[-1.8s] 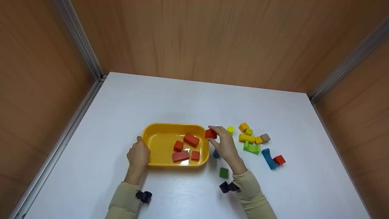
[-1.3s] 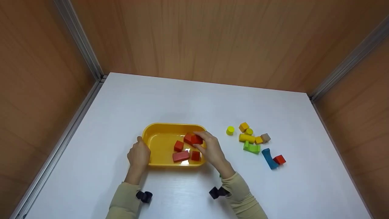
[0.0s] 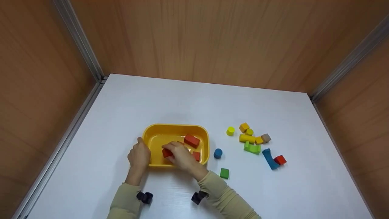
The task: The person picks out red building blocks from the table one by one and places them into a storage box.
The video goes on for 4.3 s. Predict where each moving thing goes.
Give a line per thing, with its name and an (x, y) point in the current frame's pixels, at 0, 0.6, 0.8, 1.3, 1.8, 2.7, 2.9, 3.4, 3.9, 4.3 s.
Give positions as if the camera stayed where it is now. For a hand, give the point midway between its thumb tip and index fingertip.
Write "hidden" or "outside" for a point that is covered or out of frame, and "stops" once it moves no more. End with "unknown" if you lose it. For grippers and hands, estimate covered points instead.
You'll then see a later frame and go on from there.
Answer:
right hand: (161, 152) (159, 155) (159, 156) (160, 158) (161, 158) (170, 152) (179, 150) (201, 147) (220, 149) (237, 149)

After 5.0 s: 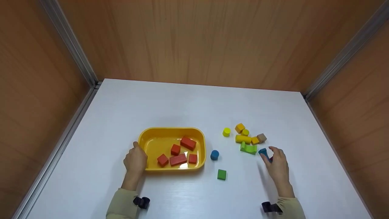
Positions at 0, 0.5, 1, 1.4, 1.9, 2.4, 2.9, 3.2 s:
red cube block: hidden (276, 158) (276, 158) (276, 158) (277, 157) (273, 152) (260, 147) (251, 143)
right hand: (263, 152) (272, 153) (272, 156) (272, 155) (273, 154) (268, 148) (254, 144) (245, 140)

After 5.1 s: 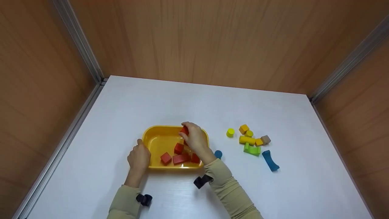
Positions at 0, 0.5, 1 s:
red cube block: (184, 131) (174, 133) (169, 138)
right hand: (178, 129) (168, 132) (165, 137)

